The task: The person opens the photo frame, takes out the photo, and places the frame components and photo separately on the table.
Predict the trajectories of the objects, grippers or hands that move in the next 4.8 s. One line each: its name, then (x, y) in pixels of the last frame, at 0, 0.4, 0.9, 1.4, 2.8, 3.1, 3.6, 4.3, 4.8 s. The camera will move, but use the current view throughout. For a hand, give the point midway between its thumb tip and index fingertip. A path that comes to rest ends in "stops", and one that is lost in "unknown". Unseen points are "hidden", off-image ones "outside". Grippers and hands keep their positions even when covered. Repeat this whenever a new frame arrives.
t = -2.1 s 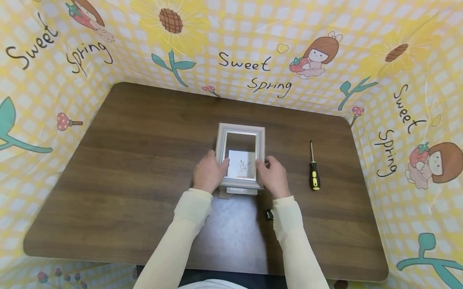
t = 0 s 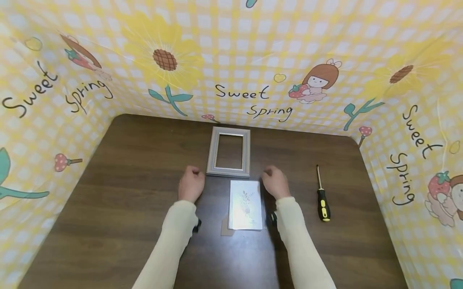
clear cover sheet: (246, 205) (248, 205) (255, 212) (266, 190) (274, 158) stops
white photo with plant print: (245, 206) (248, 210) (253, 217) (259, 219) stops
left hand: (196, 170) (223, 201) (231, 208) (239, 193) (255, 166) (255, 163) (254, 163) (239, 168) (232, 177)
right hand: (255, 170) (253, 201) (259, 208) (272, 197) (278, 163) (276, 164) (275, 163) (275, 164) (278, 165)

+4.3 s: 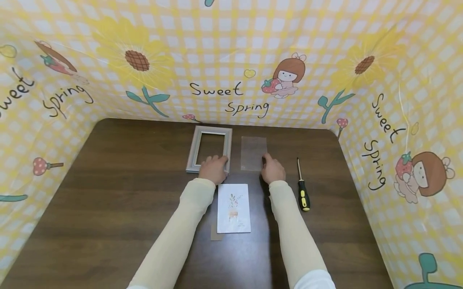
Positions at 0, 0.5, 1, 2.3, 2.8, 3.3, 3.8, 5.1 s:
white photo with plant print: (234, 209) (234, 209) (235, 211) (232, 220) (201, 217) stops
brown cardboard backing board: (216, 232) (216, 232) (226, 238) (257, 219) stops
left hand: (220, 165) (213, 173) (215, 203) (213, 209) (184, 208) (197, 205) (205, 200) (184, 220)
right hand: (256, 160) (259, 160) (247, 206) (243, 222) (194, 238) (192, 235) (192, 237) (227, 216)

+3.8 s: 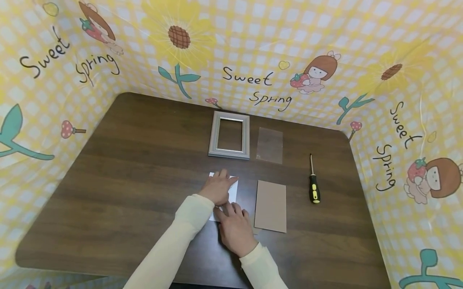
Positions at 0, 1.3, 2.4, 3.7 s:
left hand: (224, 183) (203, 199) (223, 167) unknown
right hand: (211, 216) (245, 199) (256, 175) unknown

